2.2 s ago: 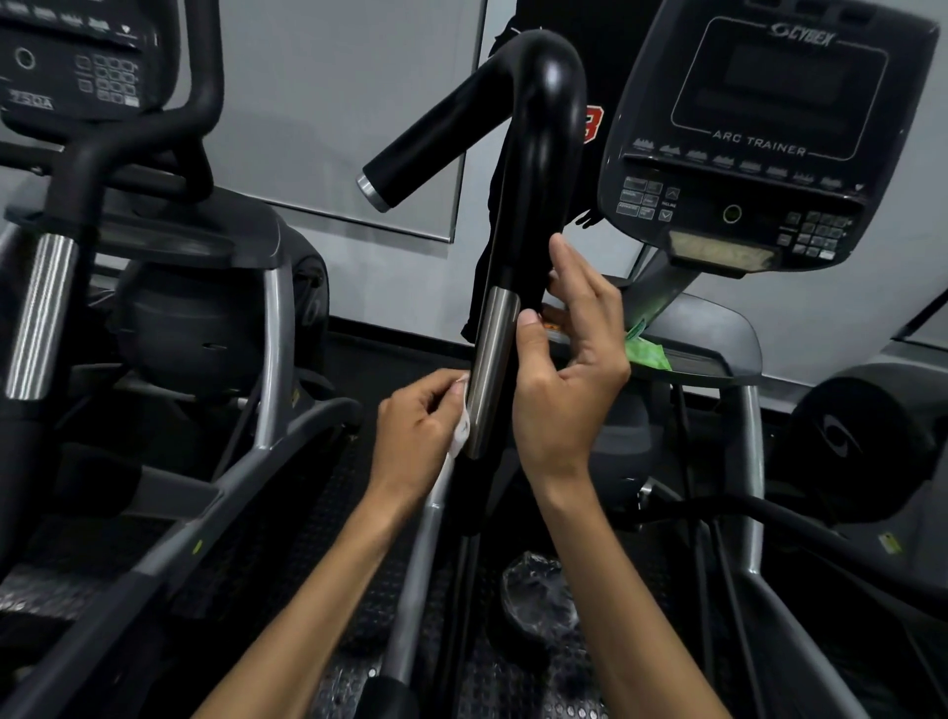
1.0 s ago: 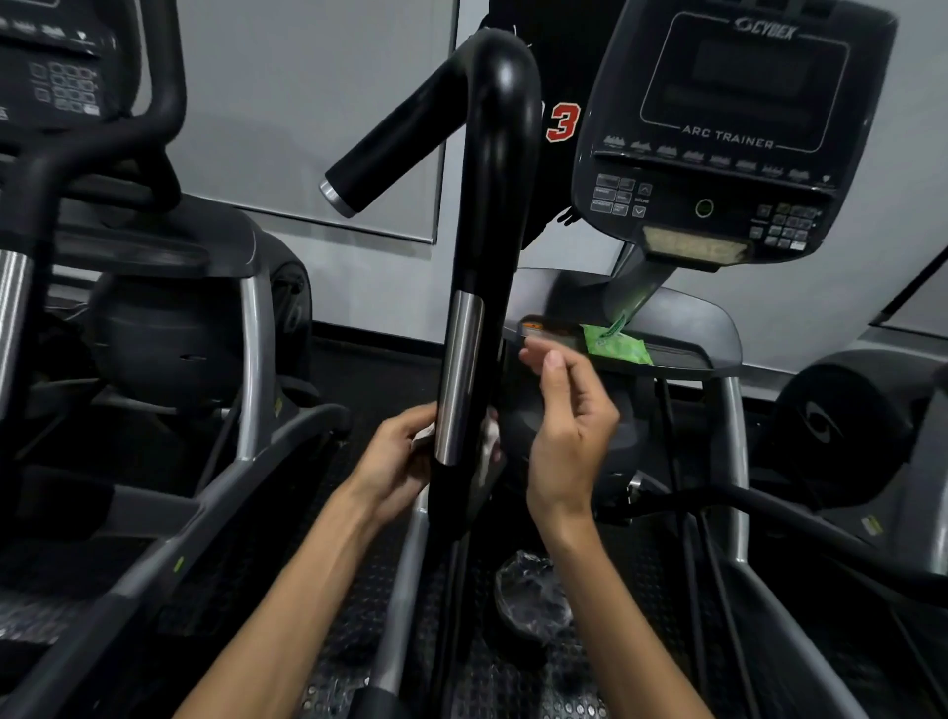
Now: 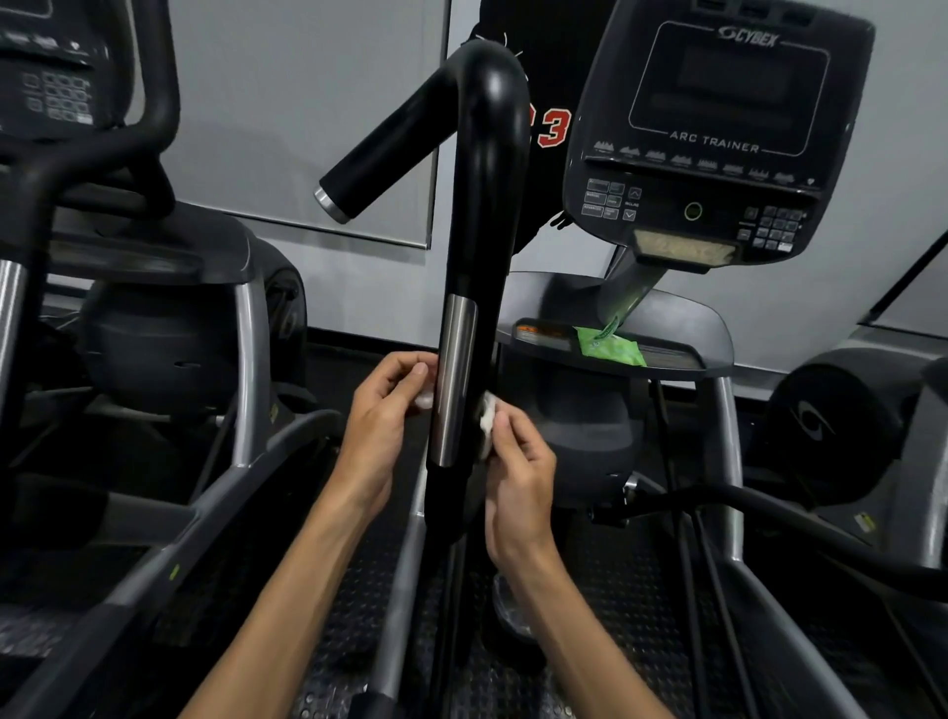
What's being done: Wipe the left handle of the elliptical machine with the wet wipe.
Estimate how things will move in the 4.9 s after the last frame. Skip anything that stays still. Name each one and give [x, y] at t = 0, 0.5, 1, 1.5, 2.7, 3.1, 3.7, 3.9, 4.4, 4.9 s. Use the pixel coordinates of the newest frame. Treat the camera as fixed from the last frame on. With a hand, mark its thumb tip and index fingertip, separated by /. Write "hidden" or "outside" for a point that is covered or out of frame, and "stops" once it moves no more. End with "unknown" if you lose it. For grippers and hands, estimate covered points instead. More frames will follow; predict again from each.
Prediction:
white wet wipe: [486, 420] [493, 375] [494, 362] [493, 391] [428, 313] [430, 358] [500, 361] [489, 368] [495, 374] [493, 351]
left hand: [427, 364]/[445, 364] [434, 336]/[454, 335] [432, 321]/[449, 313] [429, 323]/[444, 320] [401, 326]/[413, 318] [397, 330]/[412, 324] [408, 328]/[422, 322] [405, 327]/[421, 321] [432, 321]/[440, 311] [430, 320]/[445, 311]
right hand: [495, 408]/[476, 391] [492, 356]/[490, 338] [492, 355]/[495, 330] [492, 367]/[487, 360] [500, 279]/[452, 272] [481, 311]/[431, 309] [494, 325]/[482, 322] [489, 351]/[495, 333] [492, 348]/[485, 335] [494, 339]/[505, 328]

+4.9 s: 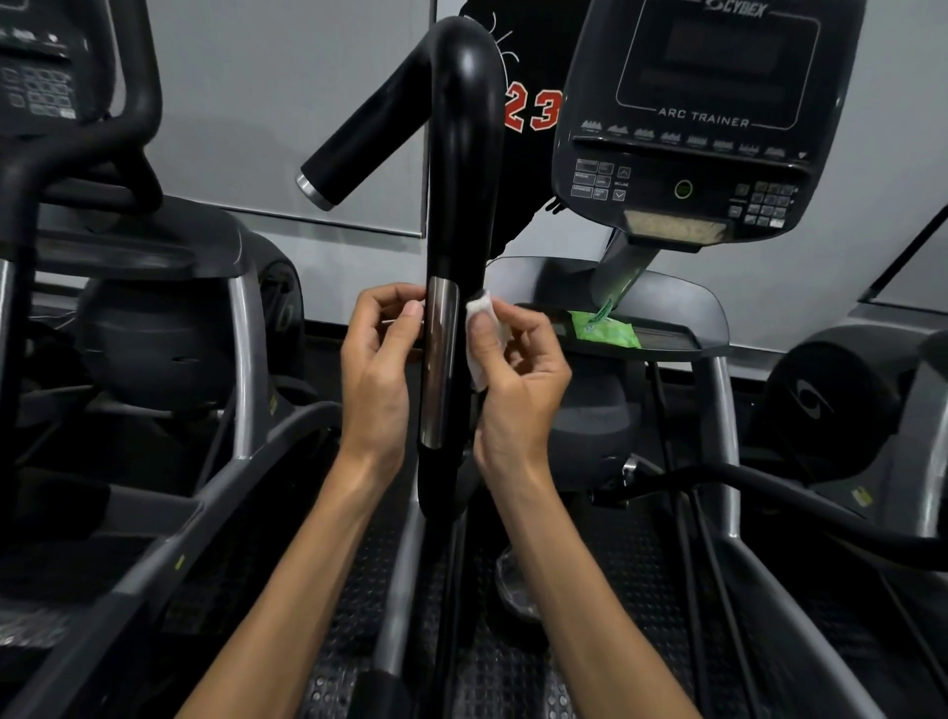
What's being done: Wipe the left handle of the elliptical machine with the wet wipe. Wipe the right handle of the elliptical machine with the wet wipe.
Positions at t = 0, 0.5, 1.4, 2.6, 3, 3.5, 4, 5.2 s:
white wet wipe: [478, 334] [467, 383] [471, 380] [472, 431] [412, 461] [474, 350] [480, 387] [715, 462]
left hand: [414, 304]/[428, 295] [406, 305]/[429, 298] [404, 313]/[427, 298] [399, 323]/[424, 303] [383, 335]/[415, 326] [419, 352]/[428, 328] [444, 371]/[434, 320] [696, 448]/[697, 481]
right hand: [479, 321]/[489, 310] [472, 376]/[478, 359] [481, 370]/[480, 360] [462, 411]/[459, 418] [443, 400]/[410, 416] [472, 342]/[478, 321] [458, 387]/[465, 351] [724, 436]/[714, 428]

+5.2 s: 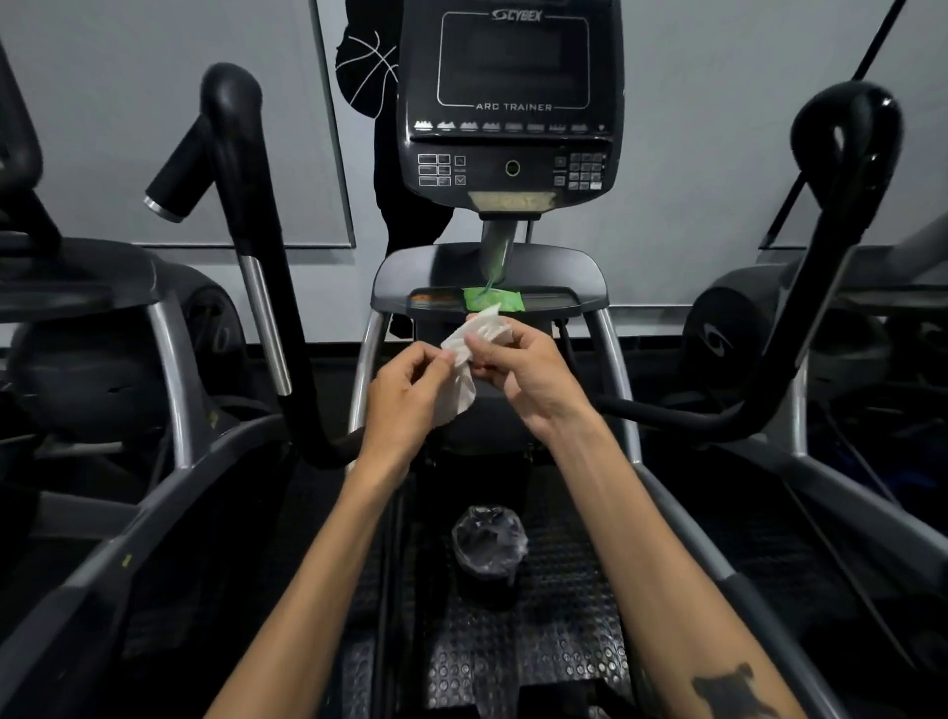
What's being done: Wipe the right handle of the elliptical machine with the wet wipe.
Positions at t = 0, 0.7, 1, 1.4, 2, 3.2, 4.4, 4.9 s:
white wet wipe: [465, 360] [660, 402] [664, 373] [669, 342] [688, 318] [661, 217] outside [932, 139]
left hand: [450, 353]/[455, 377] [639, 363]/[647, 368] [628, 340]/[636, 350] [658, 321]/[652, 325] [681, 310]/[681, 296] [663, 203]/[673, 182] outside outside
right hand: [463, 339]/[466, 337] [648, 375]/[640, 355] [673, 356]/[672, 342] [661, 317]/[657, 304] [680, 313]/[671, 296] [673, 219]/[671, 227] outside [929, 132]/outside

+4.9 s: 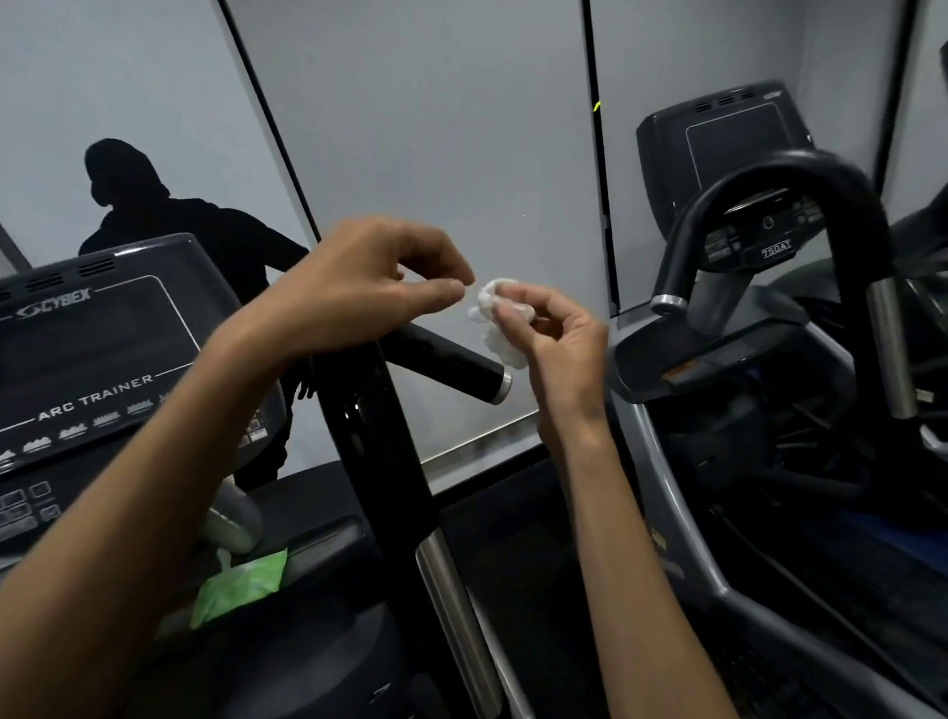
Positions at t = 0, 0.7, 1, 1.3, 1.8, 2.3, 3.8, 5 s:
white wet wipe: [502, 317] [506, 399] [506, 390] [501, 398] [497, 407] [491, 399] [493, 367] [506, 385]
left hand: [462, 287]/[474, 284] [449, 353]/[456, 352] [456, 362]/[454, 358] [458, 363]/[452, 358] [463, 361]/[451, 354] [478, 350]/[474, 353] [477, 450]/[480, 404] [424, 414]/[429, 394]
right hand: [496, 309]/[501, 292] [507, 395]/[512, 383] [507, 393]/[515, 377] [505, 385]/[504, 375] [507, 403]/[496, 390] [489, 403]/[505, 388] [494, 379]/[496, 364] [515, 371]/[499, 376]

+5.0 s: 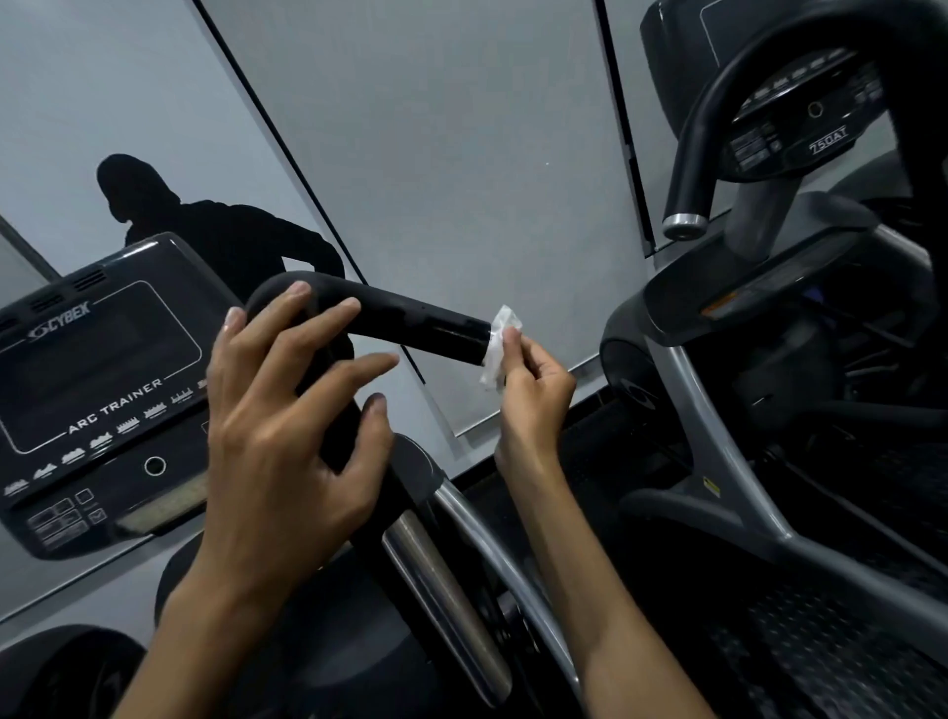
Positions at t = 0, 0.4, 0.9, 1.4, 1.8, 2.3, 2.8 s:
white wet wipe: [499, 345] [487, 350] [493, 366] [487, 377] [479, 390] [457, 335] [466, 334]
left hand: [376, 390]/[387, 366] [278, 354]/[264, 296] [430, 329]/[404, 305] [435, 314]/[423, 304] [427, 320]/[424, 313] stops
right hand: [507, 329]/[490, 336] [502, 329]/[492, 351] [494, 348]/[479, 335] [473, 366]/[463, 343] [455, 383]/[446, 357] [465, 340]/[467, 318] [468, 309]/[466, 311]

